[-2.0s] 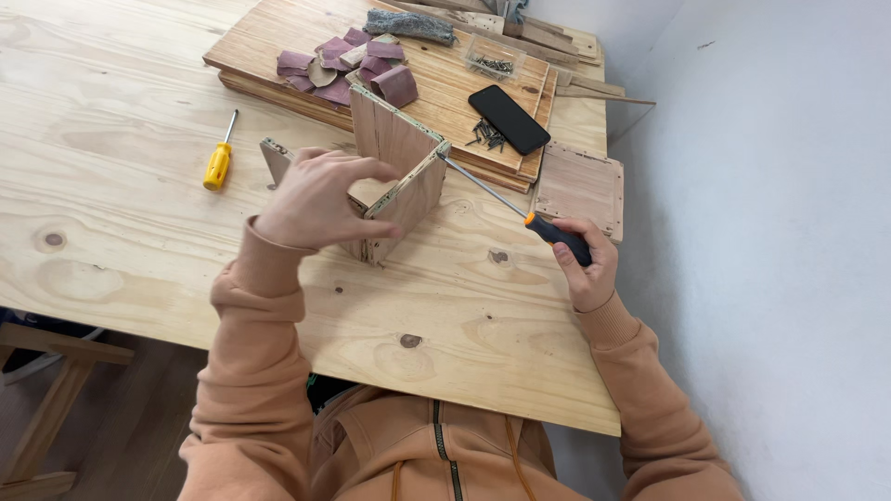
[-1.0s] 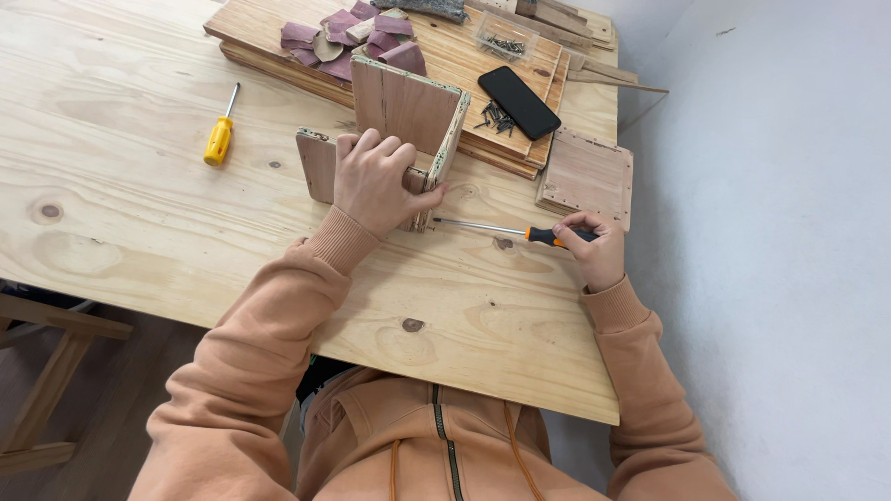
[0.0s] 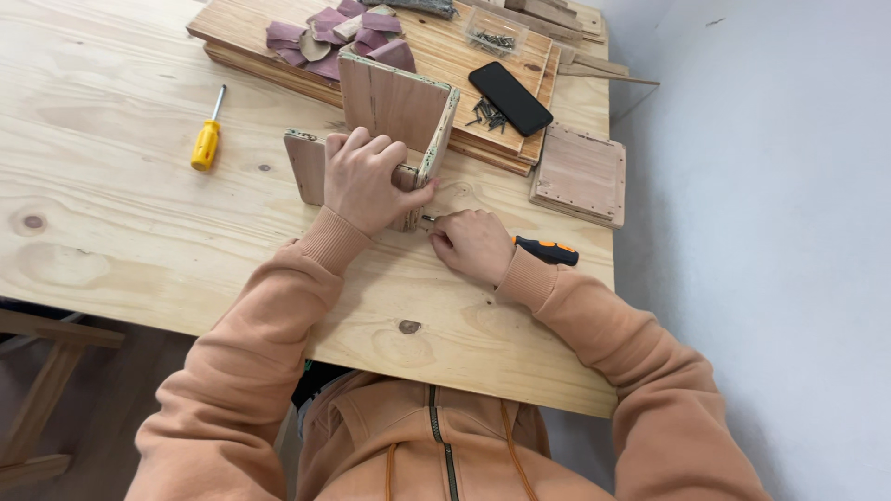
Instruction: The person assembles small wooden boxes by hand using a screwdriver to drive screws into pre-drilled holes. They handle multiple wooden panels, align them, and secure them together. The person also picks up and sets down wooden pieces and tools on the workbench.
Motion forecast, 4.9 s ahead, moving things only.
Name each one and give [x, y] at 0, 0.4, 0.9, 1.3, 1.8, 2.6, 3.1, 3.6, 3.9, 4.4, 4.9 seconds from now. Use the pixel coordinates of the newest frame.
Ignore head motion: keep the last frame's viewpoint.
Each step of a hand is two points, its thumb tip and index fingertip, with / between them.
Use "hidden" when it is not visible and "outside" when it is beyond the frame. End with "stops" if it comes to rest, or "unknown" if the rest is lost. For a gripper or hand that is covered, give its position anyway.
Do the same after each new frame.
black and orange screwdriver: [526, 245] [526, 245] [526, 245] [509, 241] [520, 241] [523, 241] [523, 241] [527, 225] stops
left hand: [437, 184]/[396, 171] [434, 186]/[394, 171] [435, 191]/[396, 172] [423, 197]/[400, 167] [407, 213]/[400, 169] stops
right hand: [435, 237]/[444, 241] [441, 229]/[444, 231] [502, 100]/[500, 103] [525, 256]/[531, 234] [533, 250]/[531, 235] [535, 249]/[532, 236] [534, 251]/[533, 234] [556, 228]/[580, 212] [571, 220]/[594, 198] [582, 219]/[579, 203] [581, 219]/[583, 197]

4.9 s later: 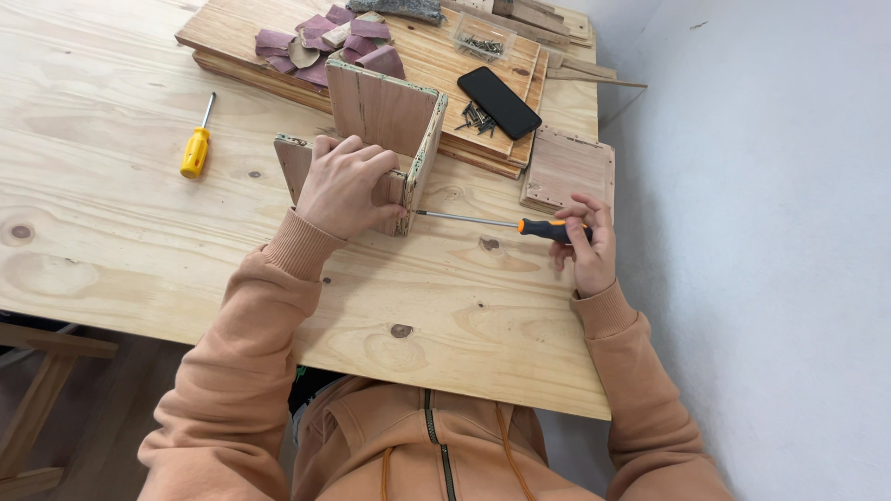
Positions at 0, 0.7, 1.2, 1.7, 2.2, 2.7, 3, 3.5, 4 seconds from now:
black and orange screwdriver: [522, 225] [522, 227] [523, 229] [524, 224] [460, 196] [460, 196] [460, 196] [522, 221] [523, 225]
left hand: [395, 216]/[391, 176] [395, 216]/[390, 176] [395, 215]/[388, 174] [395, 215]/[391, 174] [396, 216]/[390, 174] [396, 216]/[387, 177] [397, 218]/[389, 176] [415, 202]/[391, 173] [414, 194]/[396, 175]
right hand: [573, 221]/[574, 198] [555, 231]/[572, 208] [552, 238]/[562, 216] [548, 231]/[552, 217] [451, 252]/[455, 242] [458, 176]/[459, 178] [489, 128]/[483, 122] [547, 240]/[552, 220] [561, 237]/[567, 224]

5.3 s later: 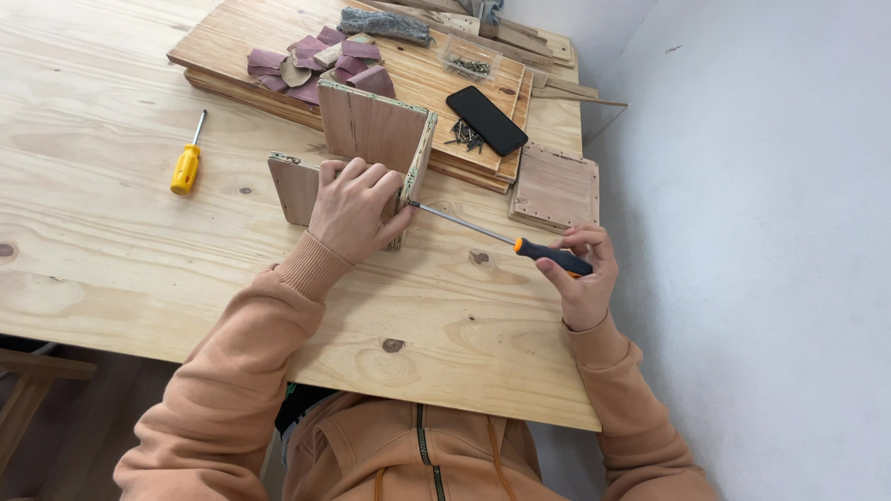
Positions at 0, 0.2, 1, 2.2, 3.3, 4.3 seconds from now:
black and orange screwdriver: [519, 246] [520, 243] [526, 229] [528, 232] [503, 243] [554, 232]
left hand: [413, 208]/[394, 194] [411, 210]/[395, 194] [412, 208]/[394, 195] [413, 208]/[393, 195] [414, 212]/[395, 193] [401, 223]/[393, 194]
right hand: [543, 254]/[572, 243] [590, 239]/[573, 232] [566, 247]/[578, 229] [574, 239]/[581, 222] [503, 260]/[506, 243] [474, 137]/[476, 132]

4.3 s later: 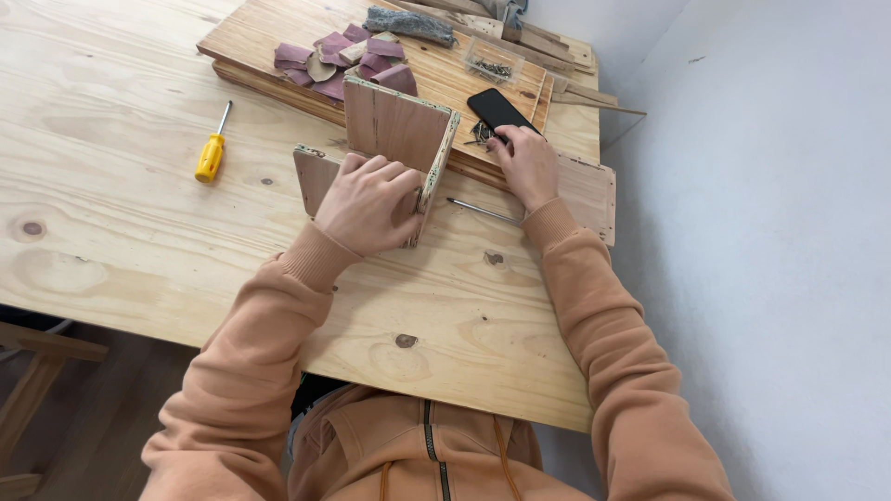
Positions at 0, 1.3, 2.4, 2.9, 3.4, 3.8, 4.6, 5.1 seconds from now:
black and orange screwdriver: [501, 217] [501, 217] [501, 217] [501, 217] [501, 217] [501, 217] [527, 228] [509, 257]
joined plywood box panels: [406, 135] [410, 139] [389, 188] [370, 155] [368, 154] [398, 188] [414, 174] [412, 184]
small plywood panel: [319, 182] [584, 192] stops
left hand: [418, 221]/[411, 192] [408, 201]/[409, 171] [382, 142]/[379, 119] [348, 176]/[369, 184] [393, 203]/[413, 157] [413, 227]/[394, 179] [427, 210]/[400, 173] [426, 209]/[409, 174]
right hand: [493, 139]/[495, 134] [600, 201]/[621, 200] [499, 233]/[497, 212] [421, 165]/[418, 136] [410, 201]/[423, 147] [414, 217]/[415, 166] [542, 245]/[544, 227] [525, 262]/[522, 254]

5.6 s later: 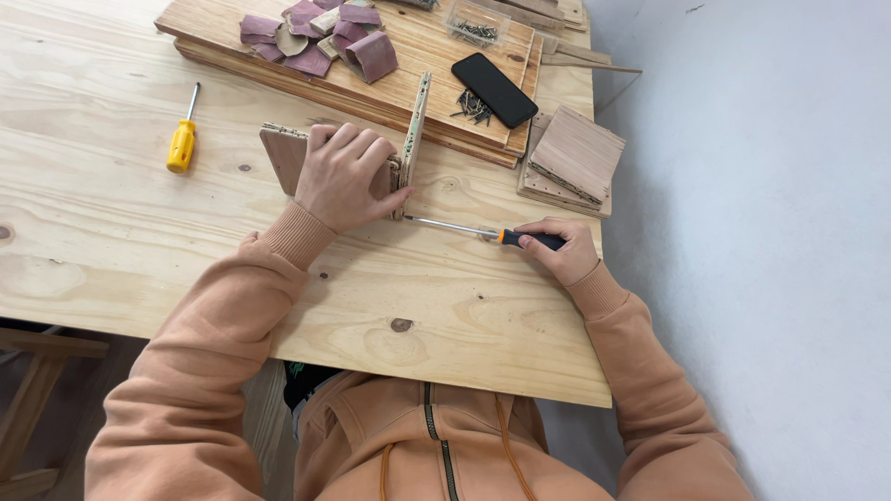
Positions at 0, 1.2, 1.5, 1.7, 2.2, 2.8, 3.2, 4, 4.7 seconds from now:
right hand: [520, 238]/[515, 230] [516, 233]/[511, 225] [510, 249]/[512, 225] [541, 221]/[532, 224] [546, 225]/[536, 225] [546, 228]/[536, 230] [545, 226]/[536, 229] [555, 224]/[539, 217] [543, 233]/[539, 221]

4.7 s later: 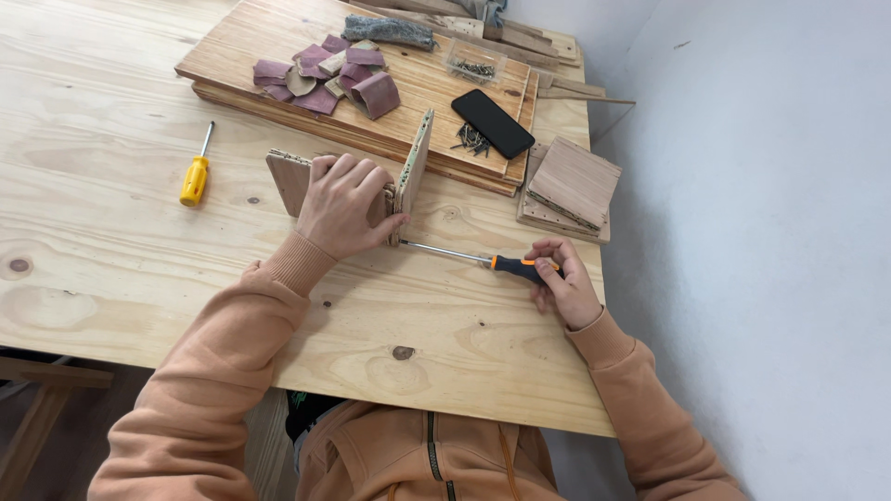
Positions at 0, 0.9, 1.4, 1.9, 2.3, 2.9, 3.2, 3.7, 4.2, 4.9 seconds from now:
black and orange screwdriver: [494, 262] [494, 257] [495, 255] [496, 249] [503, 228] stops
right hand: [540, 259]/[536, 246] [527, 272]/[539, 244] [531, 263]/[533, 245] [500, 257]/[500, 249] [403, 248]/[408, 241] [406, 250]/[412, 223] [406, 252]/[411, 226] [408, 249]/[412, 222] [402, 246]/[407, 242] [476, 131]/[476, 123]

